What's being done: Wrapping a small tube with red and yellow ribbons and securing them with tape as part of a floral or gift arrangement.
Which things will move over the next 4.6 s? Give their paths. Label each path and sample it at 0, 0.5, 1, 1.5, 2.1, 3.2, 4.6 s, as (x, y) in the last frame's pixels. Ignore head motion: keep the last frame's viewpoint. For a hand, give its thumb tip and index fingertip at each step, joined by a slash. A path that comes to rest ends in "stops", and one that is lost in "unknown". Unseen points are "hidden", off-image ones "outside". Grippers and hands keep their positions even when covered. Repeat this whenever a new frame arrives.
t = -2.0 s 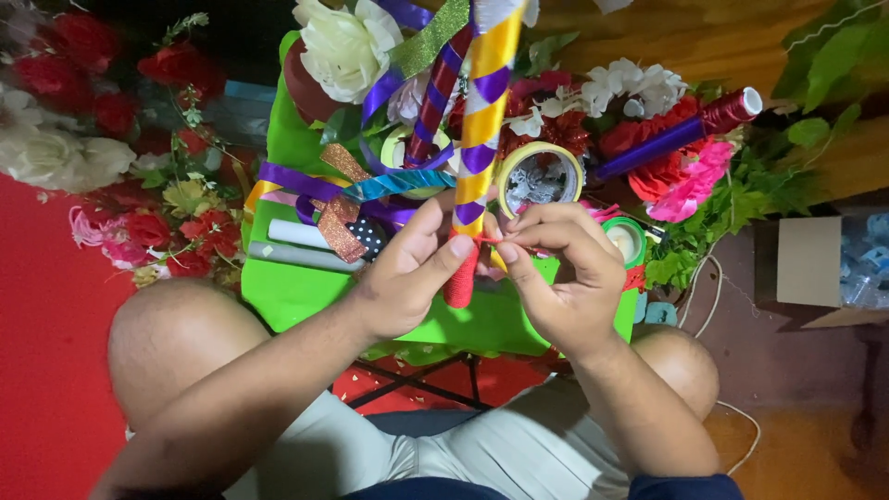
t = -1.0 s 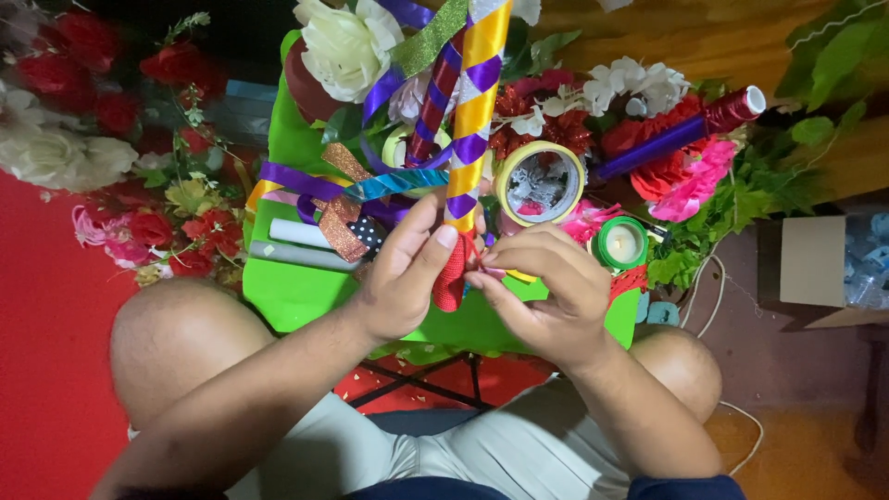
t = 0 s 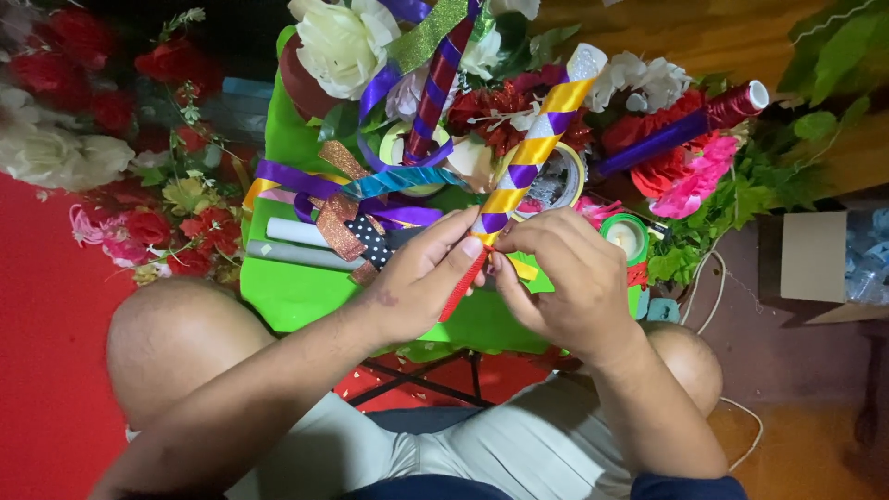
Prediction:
left hand: (475, 244)/(492, 204) (472, 245)/(494, 210) (472, 266)/(492, 211) (473, 257)/(485, 191) (472, 265)/(480, 190) (469, 261)/(487, 208) (468, 246)/(488, 192)
right hand: (496, 249)/(495, 247) (501, 246)/(497, 253) (498, 251)/(500, 256) (494, 240)/(493, 246) (494, 253)/(495, 255) (495, 253)/(496, 256) (517, 248)/(519, 248)

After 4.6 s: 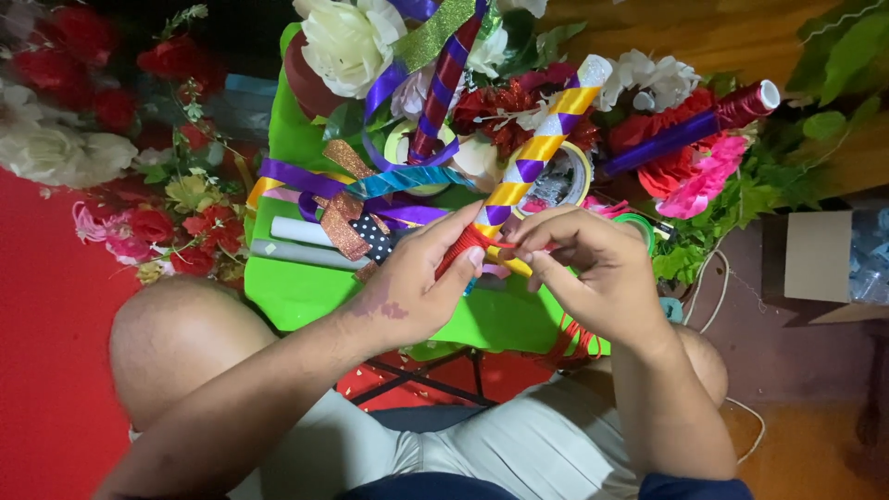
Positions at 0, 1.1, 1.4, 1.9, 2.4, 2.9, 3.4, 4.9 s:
left hand: (475, 247)/(495, 193) (471, 259)/(492, 206) (472, 255)/(488, 204) (474, 255)/(482, 202) (475, 257)/(483, 197) (475, 256)/(485, 192) (474, 262)/(487, 198) (471, 258)/(473, 194)
right hand: (524, 249)/(526, 249) (513, 230)/(501, 246) (505, 239)/(499, 245) (508, 247)/(499, 246) (505, 240)/(498, 247) (503, 248)/(508, 246) (514, 229)/(517, 234) (505, 246)/(494, 241)

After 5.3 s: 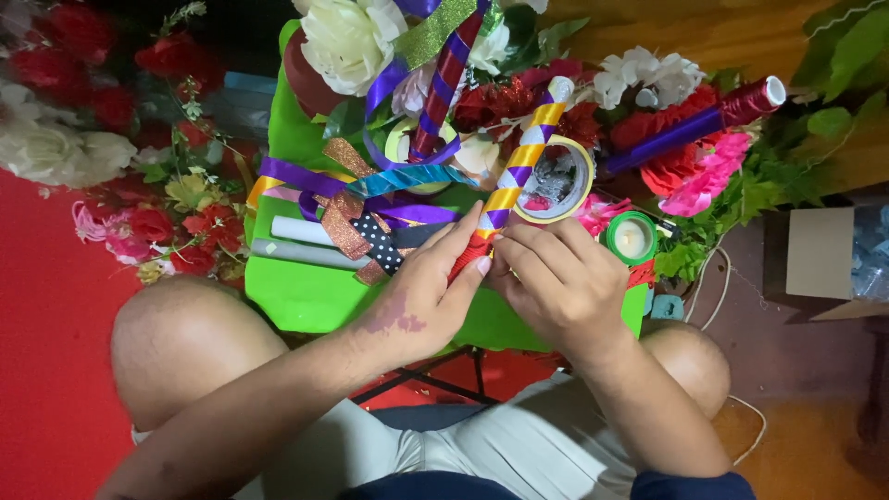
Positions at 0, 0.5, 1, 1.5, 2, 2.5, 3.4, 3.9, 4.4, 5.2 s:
tube wrapped in yellow and purple ribbon with red cord grip: (508, 187) (506, 177) (514, 185) (505, 176) (517, 189) (509, 178) (505, 178) (510, 173) (514, 170) (521, 177)

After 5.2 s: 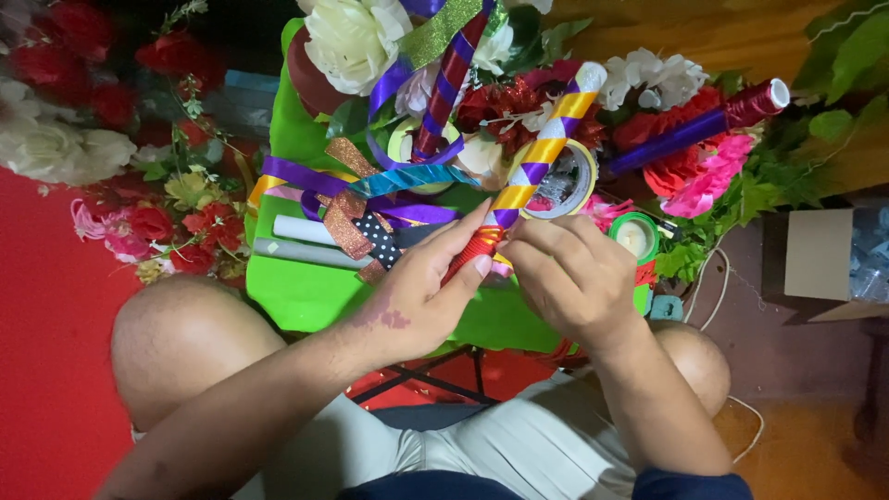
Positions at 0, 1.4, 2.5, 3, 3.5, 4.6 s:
tube wrapped in yellow and purple ribbon with red cord grip: (524, 178) (502, 150) (480, 142) (476, 152) (484, 145) (537, 178)
left hand: (480, 258)/(490, 193) (461, 237)/(476, 185) (430, 221)/(447, 180) (426, 236)/(450, 218) (453, 233)/(459, 203) (488, 266)/(487, 226)
right hand: (520, 247)/(505, 247) (505, 257)/(497, 257) (512, 267)/(512, 263) (510, 290)/(507, 284) (527, 282)/(526, 277) (516, 245)/(516, 254)

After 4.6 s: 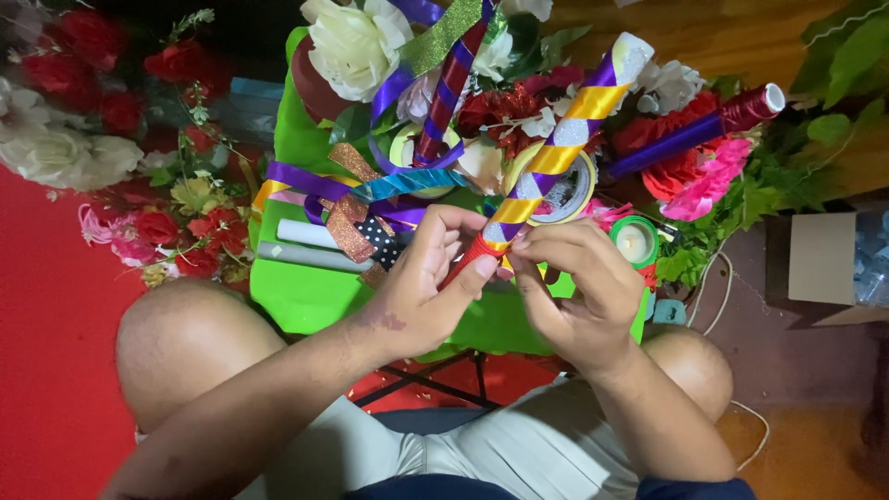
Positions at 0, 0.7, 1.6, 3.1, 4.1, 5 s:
tube wrapped in yellow and purple ribbon with red cord grip: (535, 181) (527, 174) (527, 175) (518, 172) (540, 164) (557, 170)
left hand: (487, 267)/(486, 228) (480, 258)/(481, 225) (482, 262)/(484, 229) (468, 259)/(478, 235) (487, 261)/(480, 206) (494, 269)/(470, 211)
right hand: (514, 247)/(514, 255) (511, 242)/(507, 251) (510, 241)/(503, 247) (504, 247)/(504, 238) (506, 244)/(507, 247) (552, 238)/(557, 195)

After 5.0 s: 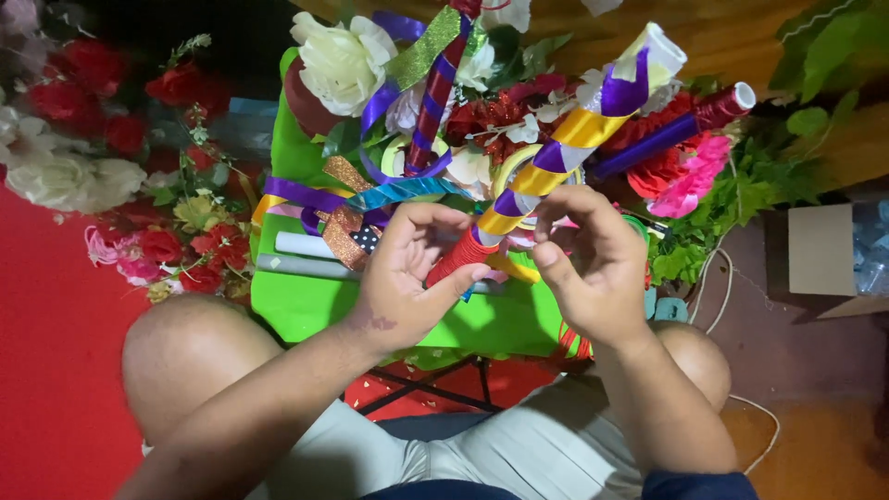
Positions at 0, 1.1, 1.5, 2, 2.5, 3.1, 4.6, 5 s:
tube wrapped in yellow and purple ribbon with red cord grip: (542, 174) (481, 213) (470, 245) (457, 257) (465, 275) (416, 316) (389, 316) (389, 316)
left hand: (486, 272)/(461, 217) (455, 241)/(460, 226) (450, 260)/(446, 237) (437, 253)/(432, 224) (299, 198)/(335, 160) (283, 199)/(313, 167) (296, 194)/(315, 161) (293, 185)/(319, 159)
right hand: (539, 239)/(543, 198) (478, 252)/(488, 206) (492, 275)/(474, 240) (484, 287)/(467, 246) (497, 298)/(486, 262) (422, 320)/(426, 311) (398, 285)/(426, 280) (391, 279)/(395, 265)

